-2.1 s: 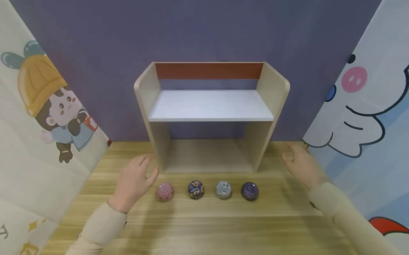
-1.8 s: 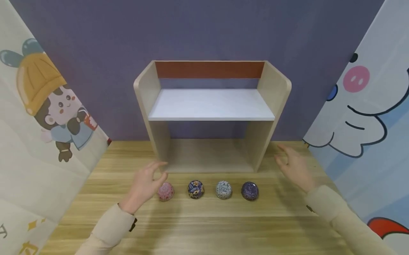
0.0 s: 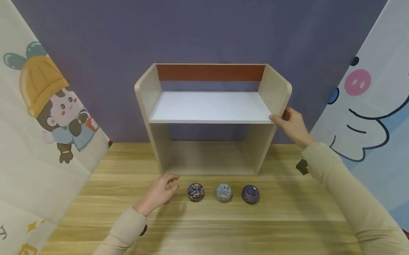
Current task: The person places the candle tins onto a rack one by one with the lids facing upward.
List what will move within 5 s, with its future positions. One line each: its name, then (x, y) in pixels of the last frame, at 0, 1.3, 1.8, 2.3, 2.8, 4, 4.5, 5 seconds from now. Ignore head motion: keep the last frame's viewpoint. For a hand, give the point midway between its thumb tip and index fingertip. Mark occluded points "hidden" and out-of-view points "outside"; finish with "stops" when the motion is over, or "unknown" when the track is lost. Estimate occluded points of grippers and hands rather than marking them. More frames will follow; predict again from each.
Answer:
pink patterned candle tin: (166, 194) (166, 194) (166, 194) hidden hidden hidden (168, 178) (172, 173)
left hand: (180, 182) (168, 188) (169, 194) (171, 195) (171, 193) (166, 182) (167, 175) (174, 173)

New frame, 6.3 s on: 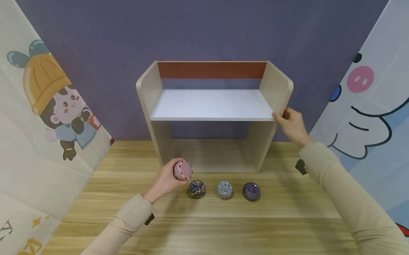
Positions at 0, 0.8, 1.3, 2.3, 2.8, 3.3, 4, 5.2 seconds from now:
pink patterned candle tin: (182, 171) (186, 172) (187, 172) (200, 157) (214, 150) (228, 140) (245, 121) (259, 99)
left hand: (186, 172) (192, 175) (193, 175) (207, 159) (220, 152) (234, 142) (253, 121) (267, 97)

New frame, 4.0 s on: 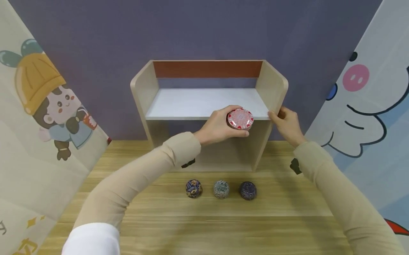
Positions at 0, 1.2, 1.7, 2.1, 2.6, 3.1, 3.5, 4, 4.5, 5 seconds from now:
pink patterned candle tin: (240, 120) (254, 98) (252, 97) (253, 99) (254, 101) stops
left hand: (248, 120) (262, 96) (258, 96) (258, 97) (259, 98) (259, 98) (260, 99) (260, 100) (259, 96) (253, 89)

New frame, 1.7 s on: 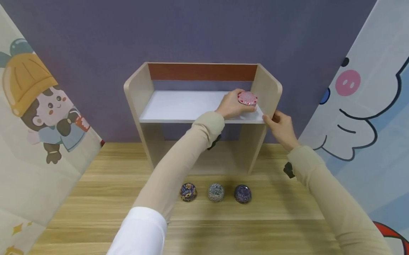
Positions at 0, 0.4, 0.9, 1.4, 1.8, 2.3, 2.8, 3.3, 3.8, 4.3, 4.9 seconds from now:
left hand: (252, 99) (253, 100) (254, 101) (253, 102) (254, 103) (255, 103) (254, 100) (248, 92) (239, 93) (238, 115) (226, 148)

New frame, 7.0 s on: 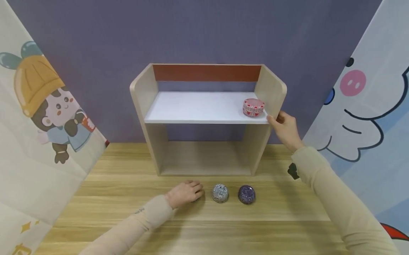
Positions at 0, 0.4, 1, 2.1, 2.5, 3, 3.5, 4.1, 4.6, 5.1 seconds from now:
navy and gold floral candle tin: hidden hidden hidden hidden (194, 185) (195, 181) (198, 176) (200, 175) stops
left hand: (199, 195) (199, 195) (198, 194) (199, 191) (197, 185) (198, 181) (203, 178) (206, 177) stops

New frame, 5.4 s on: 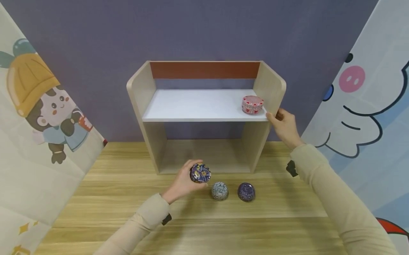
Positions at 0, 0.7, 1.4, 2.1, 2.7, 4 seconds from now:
navy and gold floral candle tin: (200, 174) (200, 164) (205, 150) (208, 134) (215, 123) (218, 102)
left hand: (207, 175) (208, 165) (213, 150) (216, 132) (222, 121) (224, 99)

